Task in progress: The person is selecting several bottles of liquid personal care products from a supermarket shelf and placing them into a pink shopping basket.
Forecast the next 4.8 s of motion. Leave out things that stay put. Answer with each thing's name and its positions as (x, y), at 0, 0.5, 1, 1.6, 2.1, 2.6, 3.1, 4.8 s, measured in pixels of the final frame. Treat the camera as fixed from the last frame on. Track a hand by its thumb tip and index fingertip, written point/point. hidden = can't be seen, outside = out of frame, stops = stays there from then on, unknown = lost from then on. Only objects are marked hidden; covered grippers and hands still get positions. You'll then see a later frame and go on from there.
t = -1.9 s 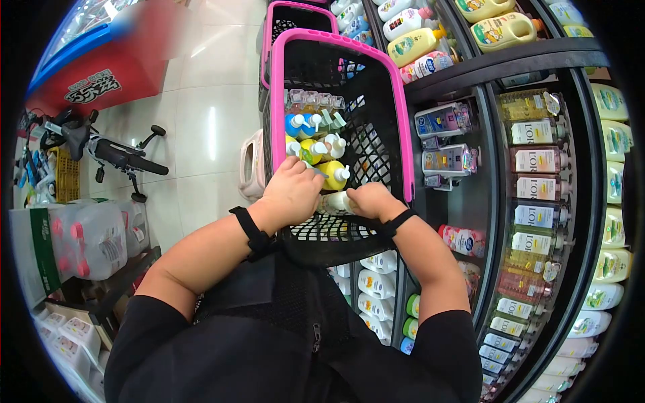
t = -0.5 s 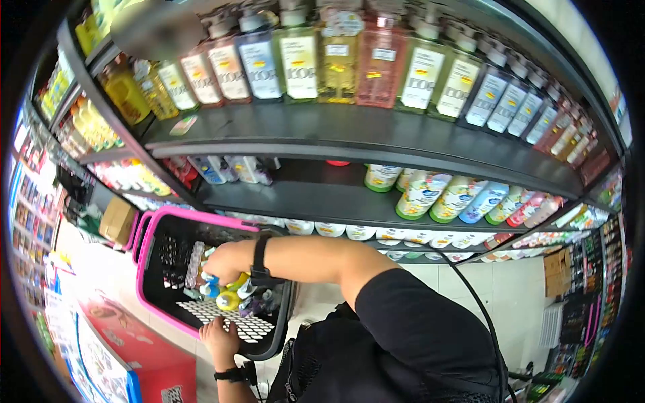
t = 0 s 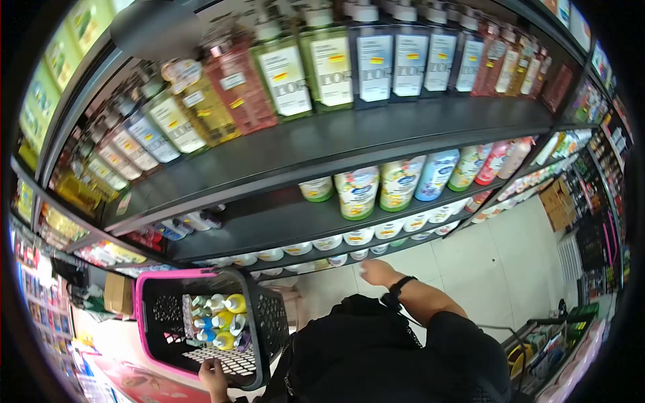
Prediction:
white floral pump bottle with green base: (357, 192) (357, 192) (359, 193) (355, 196) (355, 246) (306, 274) (254, 311) (238, 338)
left hand: (215, 360)/(215, 361) (327, 246)/(321, 222) (363, 192)/(352, 176) (365, 193)/(342, 170) (351, 239)/(327, 215) (293, 275)/(263, 251) (195, 333)/(196, 311) (231, 345)/(222, 338)
right hand: (362, 277)/(363, 270) (413, 299)/(416, 301) (433, 314)/(437, 320) (428, 286)/(429, 288) (390, 258)/(379, 232) (326, 292)/(300, 264) (281, 325)/(248, 298) (414, 321)/(420, 322)

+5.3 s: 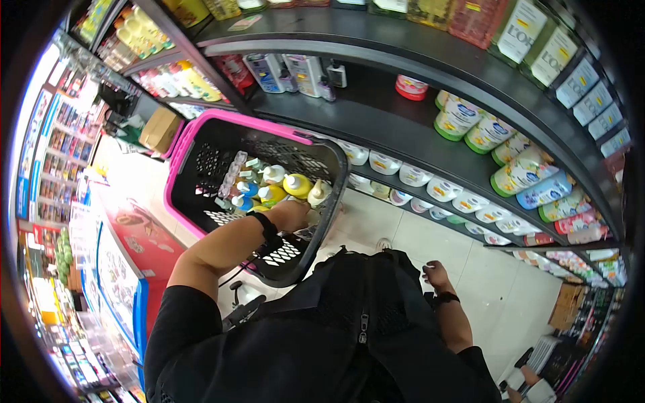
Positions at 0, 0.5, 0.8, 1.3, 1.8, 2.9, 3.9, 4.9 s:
pale green floral pump bottle: (521, 173) (521, 173) (521, 173) (521, 173) (521, 173) (521, 175) (519, 173) (482, 208)
left hand: (306, 226)/(302, 214) (311, 218)/(306, 216) (306, 218)/(305, 217) (305, 212)/(304, 215) (311, 214)/(309, 212) (308, 185)/(305, 186) (339, 203)/(332, 190) (484, 217)/(480, 164)
right hand: (423, 268)/(426, 266) (434, 309)/(433, 314) (436, 300)/(433, 307) (452, 273)/(450, 279) (499, 217)/(508, 212) (505, 185)/(528, 189) (505, 181)/(524, 173) (478, 243)/(479, 199)

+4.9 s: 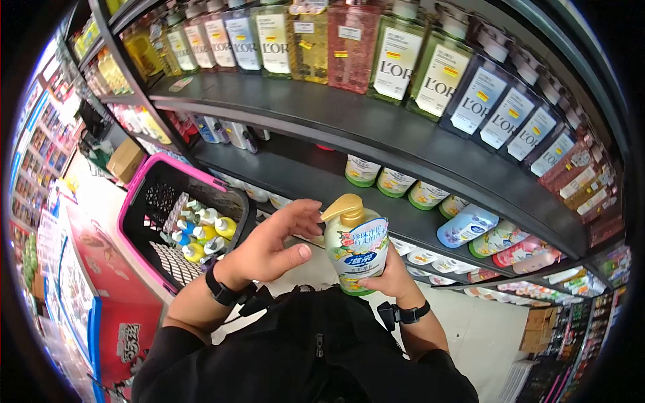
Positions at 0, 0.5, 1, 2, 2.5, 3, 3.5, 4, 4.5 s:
pale green floral pump bottle: (356, 249) (283, 255) (177, 251) (192, 269) (215, 270) (224, 275) hidden hidden hidden
left hand: (312, 254)/(318, 206) (240, 253)/(239, 227) (137, 262)/(129, 238) (187, 268)/(186, 258) (205, 270)/(213, 262) (218, 279)/(220, 273) (220, 267)/(210, 264) (221, 248)/(221, 243) (316, 277)/(321, 265)
right hand: (357, 282)/(363, 240) (305, 286)/(304, 240) (209, 279)/(196, 235) (338, 313)/(348, 307) (352, 344)/(354, 345) (365, 337)/(368, 339) (349, 345)/(353, 350) (385, 318)/(388, 322) (460, 238)/(485, 235)

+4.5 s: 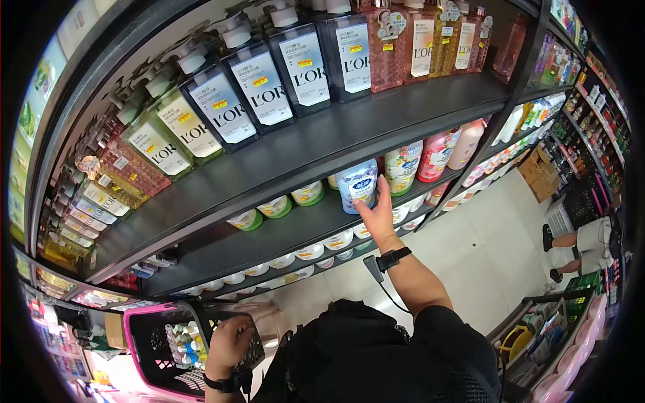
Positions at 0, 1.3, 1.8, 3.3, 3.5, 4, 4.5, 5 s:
blue floral pump bottle: (358, 186) (334, 246) (248, 326) (181, 369) (180, 364) (190, 353) (198, 356) (205, 344)
left hand: (250, 332)/(246, 321) (286, 309)/(282, 297) (226, 353)/(210, 335) (171, 372)/(169, 370) (172, 369)/(170, 368) (186, 359)/(184, 359) (203, 363)/(200, 365) (211, 354)/(207, 353)
right hand: (356, 202)/(381, 177) (337, 263)/(335, 230) (281, 328)/(256, 301) (199, 356)/(192, 350) (199, 355)/(195, 351) (201, 356)/(198, 352) (201, 356)/(198, 353) (207, 354)/(209, 351)

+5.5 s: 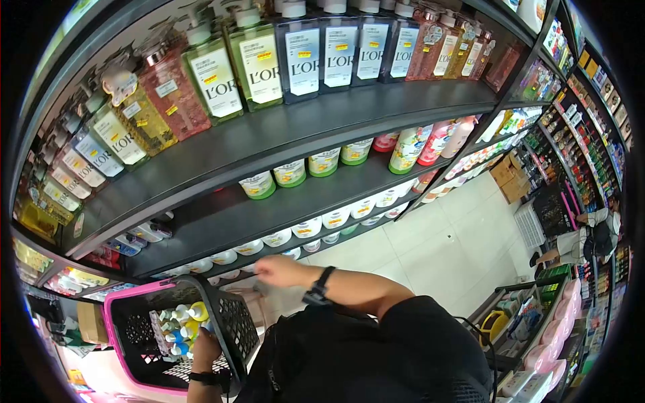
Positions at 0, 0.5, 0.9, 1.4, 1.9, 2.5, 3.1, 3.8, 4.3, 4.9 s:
blue floral pump bottle: hidden hidden hidden hidden hidden hidden (169, 385) (197, 345) (213, 333) (213, 333)
pale green floral pump bottle: (409, 149) (409, 149) (410, 147) (406, 152) (408, 153) (367, 231) (179, 331) (172, 370) (197, 362) (209, 357)
left hand: (215, 334)/(205, 334) (210, 332)/(209, 330) (204, 323)/(205, 329) (210, 327)/(205, 331) (225, 296)/(217, 293) (296, 257)/(291, 248) (156, 361)/(137, 338) (166, 378)/(159, 379) (193, 371)/(186, 371) (219, 369)/(205, 363)
right hand: (263, 278)/(261, 274) (412, 179)/(420, 171) (408, 147)/(424, 130) (404, 156)/(419, 138) (406, 157)/(414, 141) (375, 243)/(360, 211) (209, 340)/(170, 308) (193, 356)/(173, 342) (216, 331)/(199, 321) (226, 329)/(208, 320)

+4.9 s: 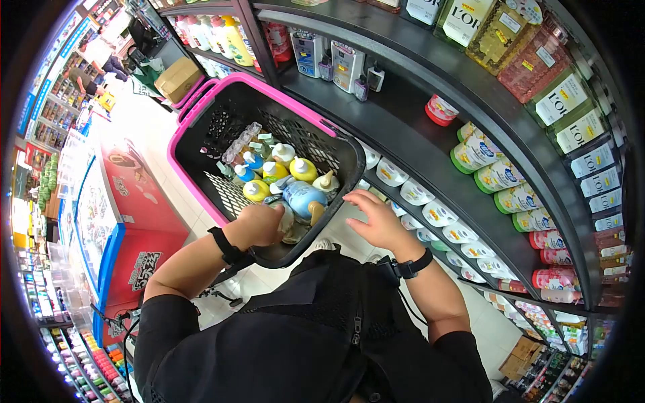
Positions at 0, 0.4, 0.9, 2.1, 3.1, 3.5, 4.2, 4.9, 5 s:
pink floral pump bottle: (555, 279) (555, 279) (555, 279) (554, 281) (531, 292) (504, 275) (329, 192) (243, 178) (246, 174)
left hand: (282, 236)/(274, 216) (288, 243)/(280, 231) (300, 230)/(295, 210) (470, 272)/(468, 257) (466, 286)/(464, 270) (501, 276)/(503, 257) (309, 231)/(295, 200) (235, 162)/(224, 165) (237, 157)/(225, 161)
right hand: (349, 222)/(345, 199) (339, 220)/(334, 199) (346, 220)/(345, 205) (551, 283)/(562, 282) (527, 298)/(538, 286) (498, 295)/(509, 261) (336, 222)/(329, 163) (424, 271)/(428, 273) (420, 292)/(423, 295)

